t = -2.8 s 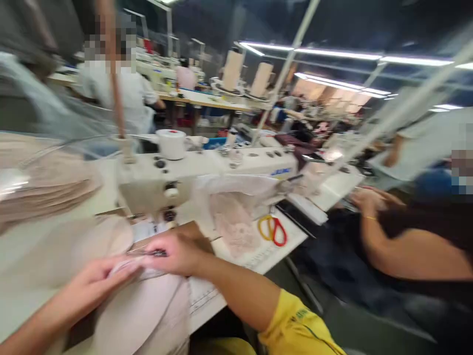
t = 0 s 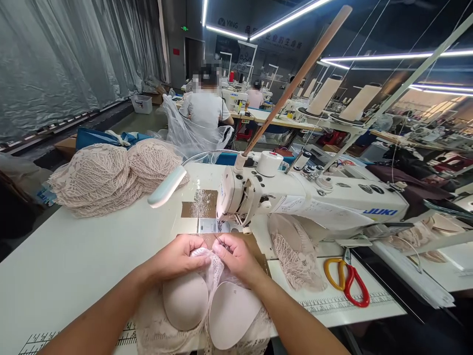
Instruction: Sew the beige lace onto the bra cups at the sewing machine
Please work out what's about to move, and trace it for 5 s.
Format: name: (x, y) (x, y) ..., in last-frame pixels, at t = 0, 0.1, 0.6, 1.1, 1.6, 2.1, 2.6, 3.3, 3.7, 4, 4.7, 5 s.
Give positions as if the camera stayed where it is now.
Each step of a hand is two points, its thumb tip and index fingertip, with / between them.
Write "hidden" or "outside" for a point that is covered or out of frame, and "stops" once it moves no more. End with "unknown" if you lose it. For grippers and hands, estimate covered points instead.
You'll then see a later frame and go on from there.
beige lace bra with two joined cups: (207, 301) (208, 301) (210, 300) (215, 297) (210, 301) (212, 297) (214, 296) (213, 300) (208, 307) (203, 306) (68, 140) (117, 167)
black thread snips: (220, 243) (220, 235) (215, 251) (226, 248) (220, 251) (216, 246) (215, 251) (212, 245) (271, 294) (266, 282) (283, 268) (289, 263)
left hand: (210, 260)/(202, 263) (211, 258)/(204, 263) (213, 255)/(200, 264) (191, 273)/(191, 265) (205, 257)/(198, 259) (211, 251)/(212, 257) (211, 254)/(206, 261) (213, 255)/(200, 266) (198, 237)/(199, 246) (195, 265)/(188, 264) (11, 128)/(7, 123) (126, 183)/(117, 163)
right hand: (214, 246)/(217, 254) (221, 239)/(217, 242) (213, 255)/(209, 252) (215, 251)/(217, 257) (210, 254)/(210, 260) (216, 249)/(212, 245) (214, 255)/(211, 253) (215, 247)/(215, 250) (261, 306)/(261, 298) (251, 279)/(249, 285) (138, 180)/(121, 159) (166, 195)/(155, 183)

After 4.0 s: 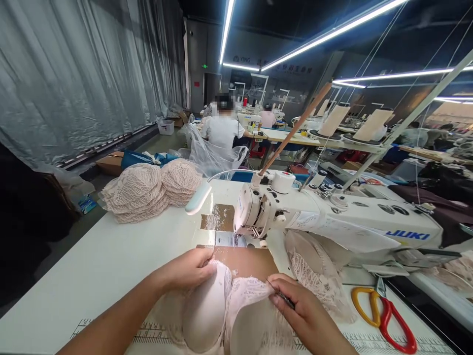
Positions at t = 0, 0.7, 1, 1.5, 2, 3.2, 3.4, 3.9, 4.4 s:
beige lace bra with two joined cups: (224, 311) (137, 165) (157, 183) stops
black thread snips: (285, 299) (302, 288) (309, 285) (318, 279) (384, 320) hidden hidden hidden hidden
beige lace bra cup: (316, 273) (316, 273) (316, 273) (310, 271) (333, 282) (183, 295) (190, 296) (199, 298) (182, 310)
left hand: (215, 274)/(208, 273) (105, 157)/(103, 153) (159, 196)/(153, 179) (149, 190)/(143, 174) (169, 222)/(170, 217) (185, 274)/(188, 279) (204, 291)/(209, 288) (213, 306)/(222, 293) (184, 281)/(183, 287)
right hand: (269, 294)/(267, 301) (172, 194)/(161, 176) (190, 207)/(182, 196) (310, 273)/(310, 268) (346, 294)/(355, 305) (233, 286)/(218, 277) (236, 280)/(219, 274) (220, 284)/(219, 304) (268, 284)/(260, 274)

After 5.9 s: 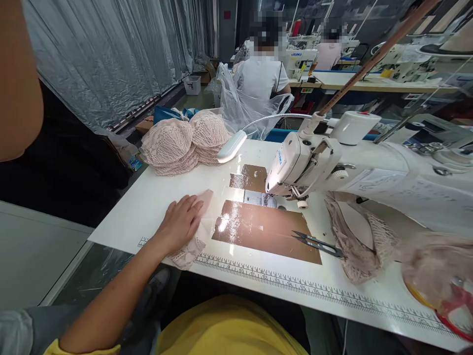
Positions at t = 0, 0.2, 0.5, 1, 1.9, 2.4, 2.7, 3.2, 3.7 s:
beige lace bra cup: hidden (271, 253) (273, 258) (255, 267) (272, 269) (261, 273) (251, 255) (254, 267) (242, 262)
left hand: (197, 218)/(203, 203) (243, 272)/(252, 224) (230, 235)/(242, 232) (257, 281)/(267, 230) (255, 271)/(266, 279) (253, 250)/(249, 259) (248, 240)/(244, 248) (246, 251)/(253, 253) (241, 243)/(244, 246)

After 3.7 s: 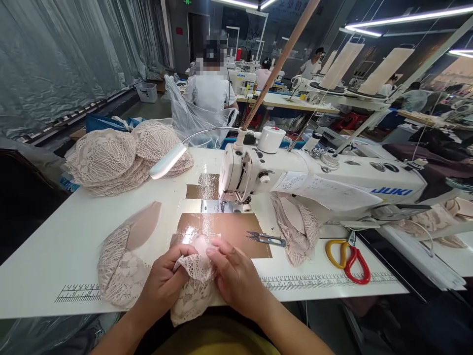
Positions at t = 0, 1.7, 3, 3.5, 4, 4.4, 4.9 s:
beige lace bra cup: (194, 281) (209, 258) (207, 299) (211, 293) (212, 290) (208, 292) (208, 293)
left hand: (191, 261)/(197, 262) (205, 288)/(210, 264) (202, 302)/(215, 282) (189, 302)/(201, 248) (206, 281)/(210, 274) (209, 263)/(210, 278) (206, 256)/(191, 281)
right hand: (225, 269)/(207, 254) (232, 249)/(229, 252) (215, 291)/(231, 300) (220, 294)/(225, 301) (219, 271)/(222, 279) (217, 269)/(225, 275) (214, 267)/(219, 274)

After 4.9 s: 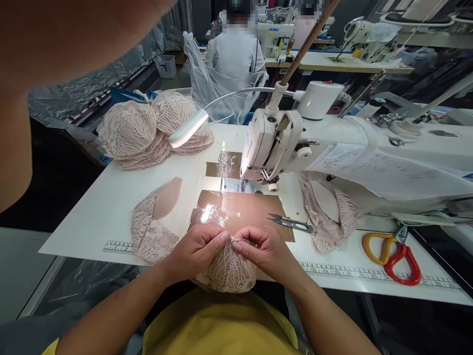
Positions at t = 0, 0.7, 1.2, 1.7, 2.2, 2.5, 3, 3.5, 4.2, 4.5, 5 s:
beige lace bra cup: (228, 264) (243, 250) (249, 259) (235, 245) (246, 234) (234, 266) (228, 270) (221, 255) (215, 194) (219, 194) (218, 188)
left hand: (226, 231)/(211, 251) (216, 247)/(215, 206) (200, 224)/(227, 230) (208, 246)/(220, 245) (214, 287)/(197, 295) (216, 288)/(217, 225) (230, 253)/(230, 256) (219, 220)/(210, 229) (241, 213)/(243, 219) (240, 203)/(228, 215) (241, 198)/(245, 194)
right hand: (234, 242)/(238, 249) (258, 229)/(256, 234) (273, 222)/(266, 222) (272, 216)/(265, 212) (270, 212)/(267, 212) (237, 248)/(243, 254) (236, 247)/(236, 255) (245, 233)/(246, 235) (252, 205)/(240, 203) (252, 211)/(242, 208) (255, 206)/(243, 197)

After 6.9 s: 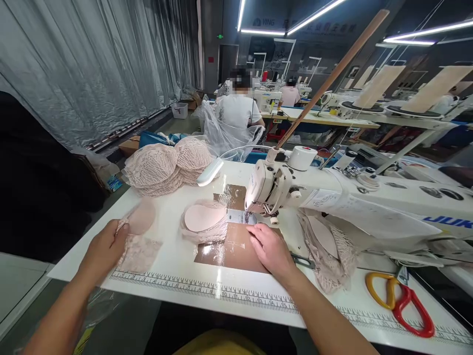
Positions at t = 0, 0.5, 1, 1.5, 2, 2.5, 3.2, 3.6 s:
beige lace bra cup: (138, 237) (230, 292) (235, 279) (239, 268) (244, 331) (234, 302) (235, 312) (243, 306)
beige lace bra cup: (205, 221) (205, 221) (164, 226) (151, 225) stops
left hand: (130, 226)/(127, 235) (205, 248)/(213, 247) (189, 257)/(185, 231) (208, 273)/(218, 263) (221, 318)/(234, 287) (226, 299)/(226, 262) (233, 309)/(236, 283) (246, 302)/(244, 304)
right hand: (254, 237)/(245, 230) (250, 278)/(236, 259) unknown

